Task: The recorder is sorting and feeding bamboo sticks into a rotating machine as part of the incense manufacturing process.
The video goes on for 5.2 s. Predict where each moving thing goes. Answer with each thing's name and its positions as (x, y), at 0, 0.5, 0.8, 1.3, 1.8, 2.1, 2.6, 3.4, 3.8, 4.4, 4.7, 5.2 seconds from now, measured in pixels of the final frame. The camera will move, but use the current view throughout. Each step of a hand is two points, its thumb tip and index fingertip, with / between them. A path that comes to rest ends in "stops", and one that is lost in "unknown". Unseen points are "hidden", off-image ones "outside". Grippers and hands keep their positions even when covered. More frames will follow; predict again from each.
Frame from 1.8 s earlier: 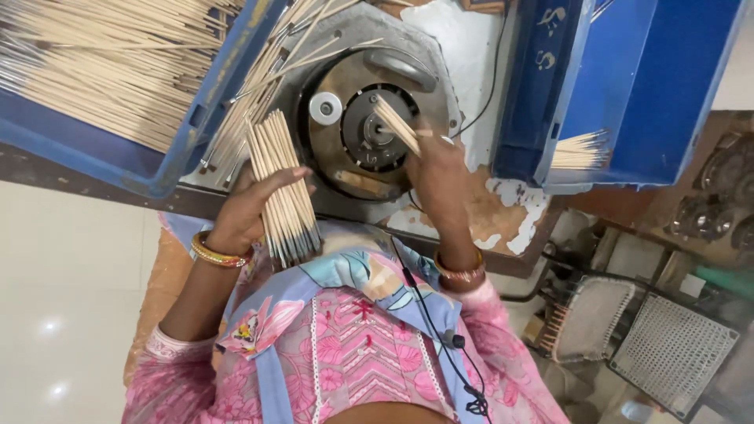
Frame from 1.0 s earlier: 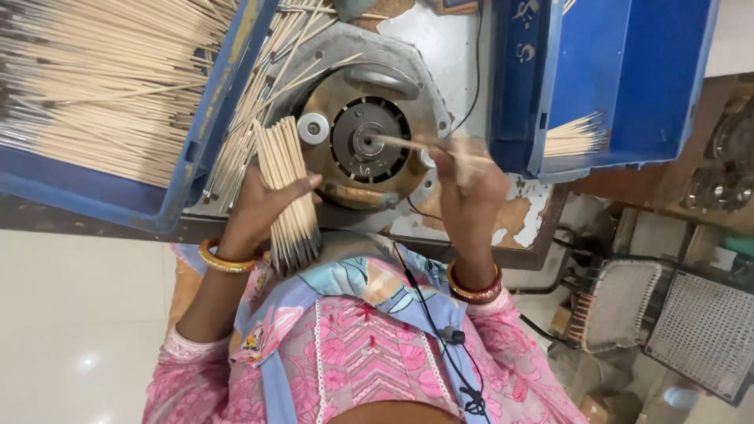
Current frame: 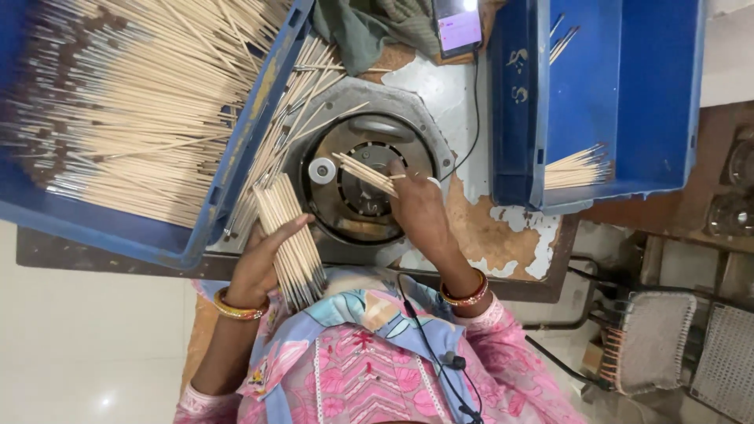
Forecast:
thick bundle of wooden sticks: (290, 241) (313, 234) (294, 238) (312, 236) (288, 247) (311, 236) (288, 239) (289, 238) (316, 241) (295, 232) (312, 235) (295, 235)
small bunch of wooden sticks: (377, 179) (353, 225) (375, 180) (346, 225) (375, 182) (341, 228) (377, 174) (375, 175) (355, 229) (379, 180) (396, 212) (378, 177)
left hand: (298, 222)/(301, 213) (337, 237)/(337, 207) (311, 226)/(306, 212) (338, 240)/(338, 214) (299, 234)/(299, 224) (334, 246)/(332, 217) (297, 228)/(297, 218) (301, 229)/(303, 220) (341, 243)/(340, 217) (315, 233)/(310, 212) (337, 236)/(336, 212) (312, 234)/(308, 217)
right hand: (393, 189)/(389, 162) (370, 234)/(365, 215) (400, 188)/(392, 162) (365, 232)/(356, 215) (391, 187)/(385, 168) (359, 232)/(354, 210) (392, 187)/(387, 163) (390, 187)/(389, 164) (368, 238)/(364, 220) (387, 195)/(381, 164) (390, 219)/(387, 201) (389, 192)/(382, 164)

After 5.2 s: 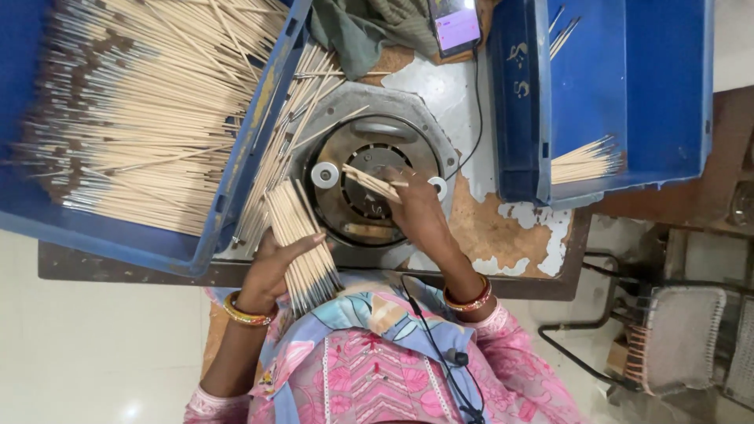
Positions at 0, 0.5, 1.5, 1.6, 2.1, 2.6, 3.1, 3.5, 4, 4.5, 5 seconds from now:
thick bundle of wooden sticks: (302, 246) (312, 246) (310, 249) (309, 247) (317, 250) (314, 239) (292, 250) (317, 243) (299, 259) (306, 237) (303, 252)
small bunch of wooden sticks: (379, 186) (385, 188) (383, 184) (382, 184) (388, 184) (359, 221) (380, 189) (354, 234) (380, 194) (417, 193) (380, 198)
left hand: (318, 244)/(314, 228) (321, 225)/(320, 218) (320, 242)/(327, 229) (326, 243)/(328, 229) (333, 236)/(332, 225) (338, 251)/(334, 228) (312, 250)/(308, 240) (340, 250)/(339, 224) (308, 247)/(313, 239) (328, 239)/(326, 230) (324, 248)/(321, 232)
right hand: (392, 200)/(383, 173) (409, 201)/(401, 171) (393, 190)/(390, 171) (395, 194)/(389, 184) (413, 194)/(409, 175) (374, 230)/(367, 206) (396, 196)/(393, 175) (361, 242)/(361, 218) (393, 199)/(390, 179) (410, 217)/(406, 192) (382, 212)/(375, 185)

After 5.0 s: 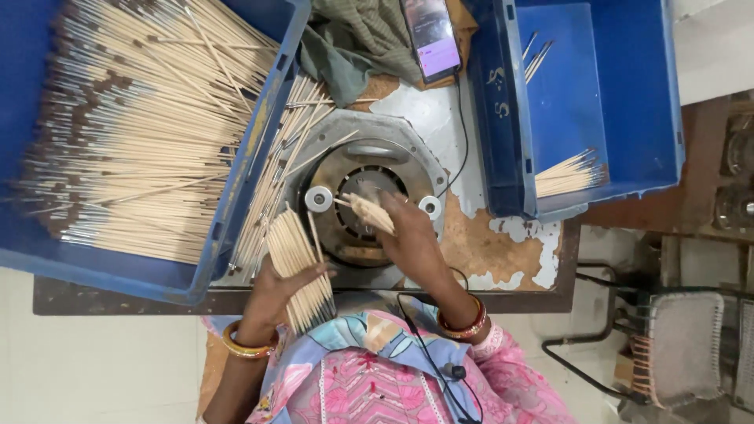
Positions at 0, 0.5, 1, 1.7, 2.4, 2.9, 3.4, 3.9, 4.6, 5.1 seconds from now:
small bunch of wooden sticks: (373, 214) (378, 206) (344, 257) (372, 224) (374, 207) (385, 207) (369, 234) (375, 210) (378, 207) (367, 226)
left hand: (320, 265)/(317, 250) (304, 245)/(308, 237) (337, 266)/(333, 242) (321, 265)/(315, 250) (308, 265)/(310, 258) (322, 254)/(321, 246) (332, 267)/(325, 248) (298, 256)/(301, 248) (316, 260)/(314, 248) (327, 271)/(319, 248)
right hand: (376, 228)/(368, 203) (393, 211)/(387, 182) (366, 263)/(360, 242) (368, 234)/(366, 209) (385, 217)/(383, 201) (407, 216)/(399, 194) (367, 241)/(365, 216) (389, 215)/(387, 194) (402, 215)/(395, 192) (365, 241)/(364, 213)

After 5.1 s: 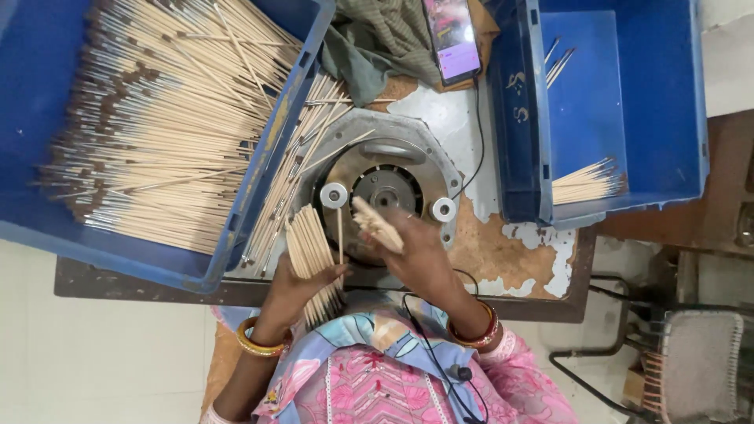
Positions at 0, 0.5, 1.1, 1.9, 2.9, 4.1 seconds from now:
small bunch of wooden sticks: (379, 226) (384, 207) (436, 224) (388, 245) (395, 226) (419, 207)
left hand: (338, 269)/(330, 246) (317, 259)/(318, 251) (338, 258)/(336, 243) (350, 276)/(348, 257) (336, 272)/(330, 256) (332, 256)/(333, 248)
right hand: (377, 240)/(377, 212) (402, 215)/(397, 190) (413, 237)/(409, 221) (395, 258)/(392, 237) (384, 233)/(385, 208) (418, 223)/(409, 203)

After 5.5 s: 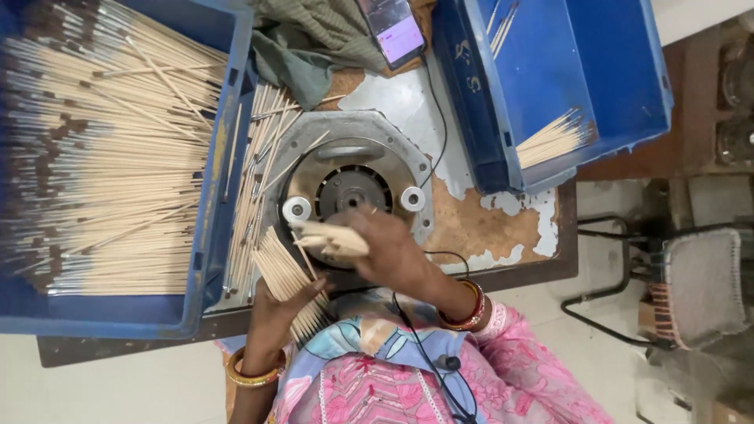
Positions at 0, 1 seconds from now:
small bunch of wooden sticks: (337, 240) (332, 271)
right hand: (343, 246)/(334, 219) (344, 276)/(338, 251)

